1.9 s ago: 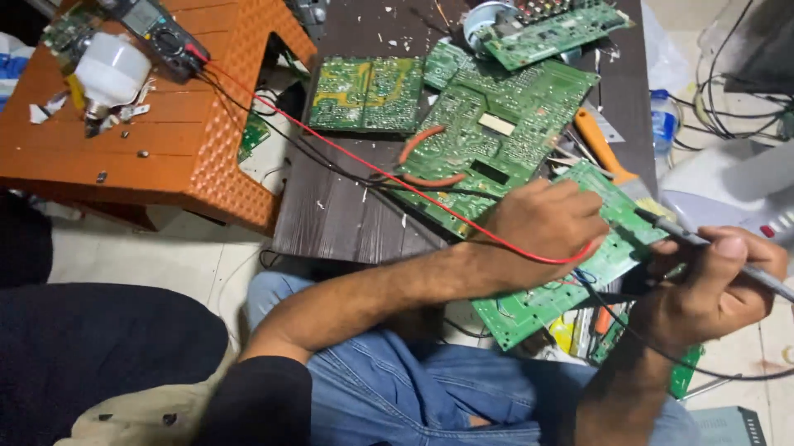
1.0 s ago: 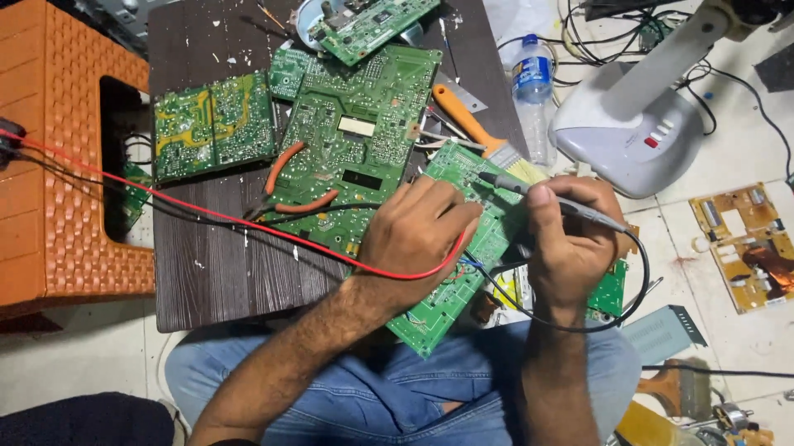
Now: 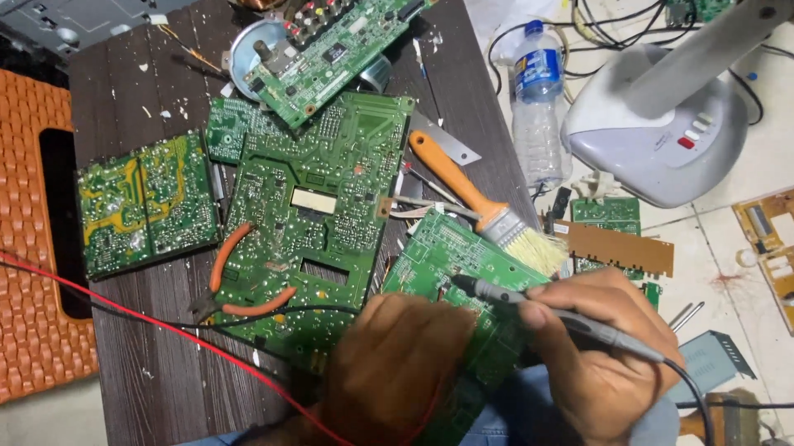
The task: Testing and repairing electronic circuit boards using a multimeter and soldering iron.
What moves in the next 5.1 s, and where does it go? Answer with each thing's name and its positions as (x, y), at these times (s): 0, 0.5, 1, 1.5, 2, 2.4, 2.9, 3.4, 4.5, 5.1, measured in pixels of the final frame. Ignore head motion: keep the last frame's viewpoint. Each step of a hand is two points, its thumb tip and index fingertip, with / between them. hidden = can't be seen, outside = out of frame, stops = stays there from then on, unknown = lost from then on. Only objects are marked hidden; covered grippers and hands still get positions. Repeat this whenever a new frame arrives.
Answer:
grey multimeter probe with black lead: (558, 317) (564, 312) (550, 306) (553, 304) (563, 242) (574, 227) (611, 167) hidden hidden outside
red multimeter probe: (449, 359) (446, 345) (451, 342) (451, 357) (444, 377) (447, 372) (378, 343) outside hidden hidden
light green circuit board with loose wires: (469, 310) (467, 312) (466, 322) (461, 312) (450, 341) (462, 341) (431, 365) stops
left hand: (470, 339)/(469, 321) (472, 324)/(462, 322) (463, 328)/(457, 327) (463, 334)/(459, 338) (443, 333)/(433, 362) (449, 333)/(437, 359) (422, 367)/(460, 317) outside outside outside
right hand: (526, 296)/(537, 300) (530, 287)/(544, 292) (518, 292)/(531, 286) (533, 295)/(538, 292) (587, 262)/(574, 243) (606, 192)/(592, 204) (641, 225)/(628, 213) unknown

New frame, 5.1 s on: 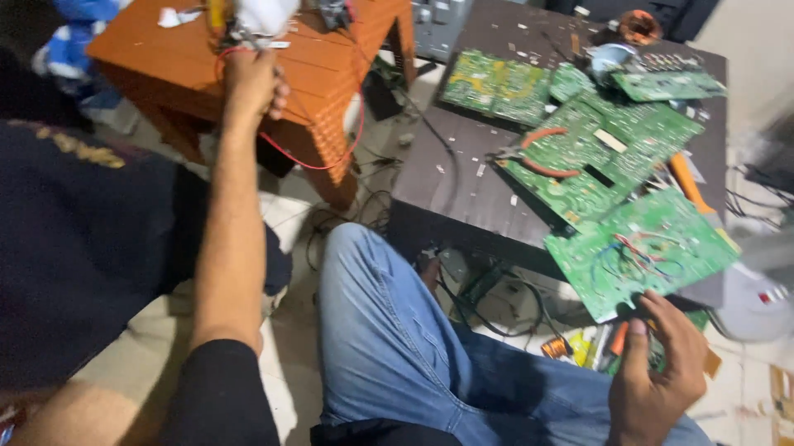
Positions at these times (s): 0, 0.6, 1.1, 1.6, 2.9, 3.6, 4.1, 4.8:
grey multimeter probe with black lead: (277, 101) (270, 106) (282, 100) (351, 189) (391, 325) stops
light green circuit board with loose wires: (640, 253) (640, 253) (640, 253) (640, 253) (640, 253) (640, 253) (645, 249) (614, 244)
large green circuit board with slots: (603, 151) (603, 151) (603, 151) (603, 151) (603, 151) (603, 151) (602, 149) (558, 142)
orange-handled cutting pliers: (531, 154) (531, 154) (531, 154) (531, 154) (525, 149) (510, 136) (551, 216) (481, 181)
left hand: (268, 51)/(280, 71) (296, 70)/(248, 78) (271, 81)/(276, 99) (354, 216)/(356, 237) (500, 283)/(505, 268) (551, 140)/(562, 145) (551, 212)/(567, 188) (479, 178)/(506, 155)
right hand: (642, 321)/(645, 302) (627, 314)/(642, 298) (628, 312)/(641, 298) (629, 307)/(634, 294) (535, 177)/(554, 169) (621, 249)/(630, 230) (692, 297)/(703, 253) (690, 232)/(695, 213)

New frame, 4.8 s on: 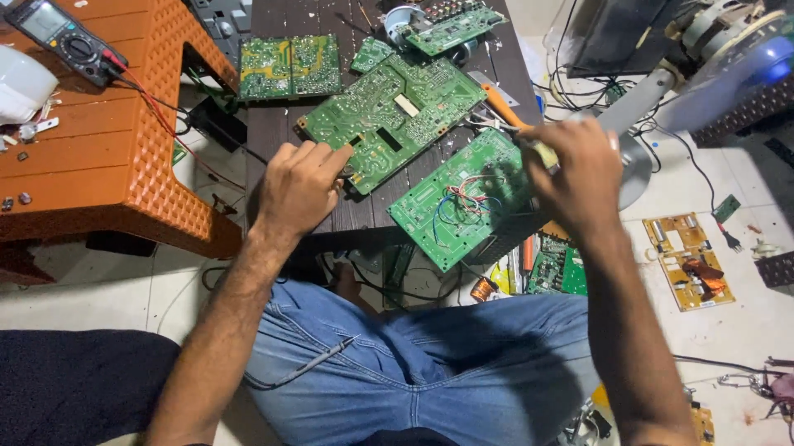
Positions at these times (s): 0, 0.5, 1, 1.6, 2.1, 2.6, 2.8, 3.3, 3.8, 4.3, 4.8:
large green circuit board with slots: (391, 120) (388, 119) (389, 118) (390, 116) (383, 115) (381, 115) (381, 117) (378, 130) (372, 132) stops
orange-handled cutting pliers: (341, 183) (334, 169) (334, 168) (336, 167) (328, 161) (320, 160) (318, 162) (300, 156) (328, 177) (334, 183) (335, 182)
red-handled screwdriver: hidden hidden (476, 76) (540, 25) (487, 49) (467, 58) (472, 60) (467, 80) (451, 88) (441, 92) (439, 92)
left hand: (338, 182)/(348, 152) (331, 174)/(335, 140) (331, 174)/(334, 141) (329, 168)/(334, 141) (310, 165)/(322, 137) (305, 162)/(316, 138) (299, 161)/(312, 136) (297, 159)/(297, 133) (349, 166)/(330, 142) (365, 184)/(339, 152) (364, 182)/(338, 151)
right hand: (520, 159)/(517, 141) (480, 96)/(481, 89) (481, 84)/(485, 86) (517, 30)/(523, 23) (471, 24)/(447, 61) (456, 44)/(447, 48) (459, 44)/(449, 55) (456, 65)/(445, 77) (433, 82)/(432, 81) (423, 72)/(424, 94) (417, 73)/(420, 99)

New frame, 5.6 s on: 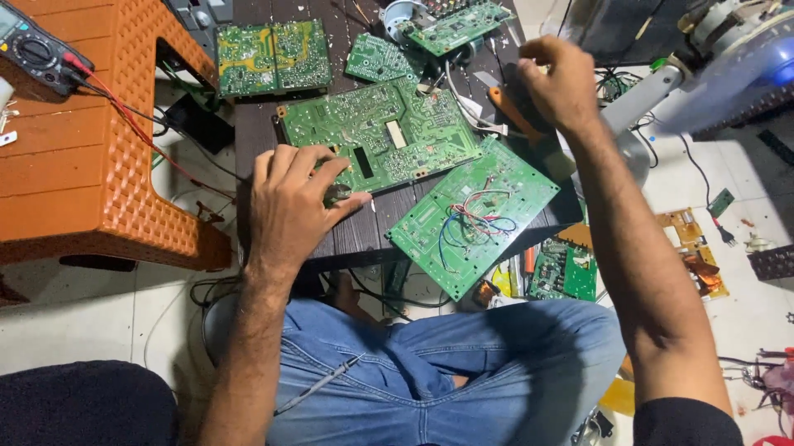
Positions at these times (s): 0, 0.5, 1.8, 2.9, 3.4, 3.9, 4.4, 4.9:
red-handled screwdriver: (521, 52) (478, 73) stops
flat metal cutter blade: (488, 81) (488, 81) (507, 112) (427, 50) (405, 32) (420, 48) (394, 74) (383, 109)
right hand: (519, 60)/(519, 51) (525, 77)/(541, 54) (556, 100)/(550, 102) (457, 59)/(456, 61) (454, 43)/(443, 29) (456, 55)/(450, 52) (430, 76)/(430, 84) (417, 115)/(411, 111)

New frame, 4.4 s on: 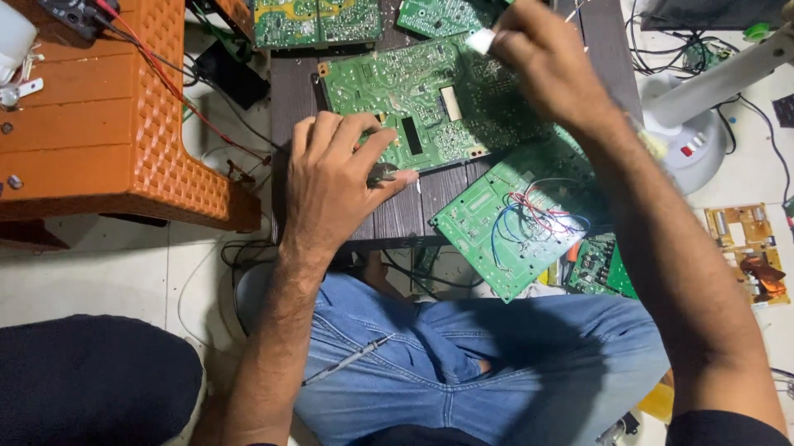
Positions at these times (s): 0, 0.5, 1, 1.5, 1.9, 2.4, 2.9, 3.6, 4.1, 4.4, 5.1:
large green circuit board with slots: (428, 108) (422, 106) (422, 105) (422, 107) (424, 110) (425, 106) (427, 107) (429, 109) (433, 105) (445, 110) (445, 110)
orange-handled cutting pliers: (382, 175) (378, 169) (380, 167) (379, 167) (379, 169) (380, 165) (379, 166) (379, 166) (376, 167) (356, 176) (377, 197)
flat metal cutter blade: (481, 42) (459, 91) (461, 90) (463, 91) (462, 94) (463, 92) (464, 100) (463, 90) (489, 64) outside outside
left hand: (419, 179)/(388, 132) (422, 182)/(385, 130) (423, 181)/(387, 130) (421, 180)/(388, 131) (421, 181)/(388, 132) (421, 179)/(388, 131) (416, 180)/(387, 133) (419, 179)/(390, 133) (421, 176)/(393, 135) (399, 186)/(388, 144) (513, 31)/outside
right hand: (499, 37)/(497, 47) (476, 85)/(469, 80) (477, 88)/(467, 83) (478, 87)/(470, 82) (475, 87)/(469, 86) (477, 84)/(471, 82) (475, 89)/(471, 88) (473, 82)/(471, 83) (506, 49)/(501, 52) outside outside

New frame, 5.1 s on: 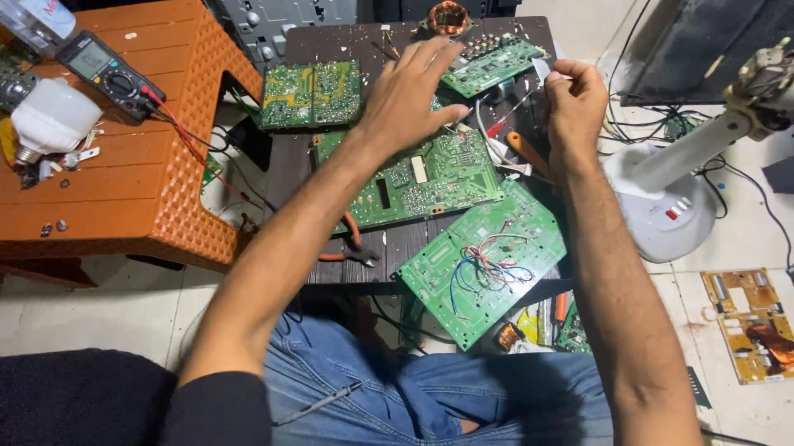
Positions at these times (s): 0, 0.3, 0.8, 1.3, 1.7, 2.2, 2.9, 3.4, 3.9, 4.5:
flat metal cutter blade: (542, 69) (545, 65) (548, 62) (531, 70) (533, 72) (529, 77) (533, 60) (443, 94) (423, 97) (404, 99)
green circuit board with AV sockets: (494, 64) (494, 42) (403, 35) (390, 51) (382, 67) (382, 67) hidden hidden hidden hidden
green and yellow circuit board: (311, 94) (311, 94) (311, 94) (311, 94) (311, 94) (275, 85) (393, 85) (392, 85) (392, 90) (385, 72)
left hand: (465, 115)/(461, 51) (461, 46)/(463, 44) (358, 37)/(346, 65) (366, 78)/(377, 54) (345, 76)/(321, 33) (257, 56)/(241, 55) (370, 55)/(359, 28) (369, 86)/(353, 56) (380, 67)/(389, 56) (369, 63)/(386, 58)
right hand: (551, 75)/(553, 67) (556, 77)/(563, 57) (553, 78)/(557, 72) (541, 84)/(545, 75) (541, 86)/(544, 78) (538, 91)/(541, 82) (530, 76)/(531, 75) (458, 89)/(461, 98) (435, 99)/(434, 99) (418, 96)/(417, 98)

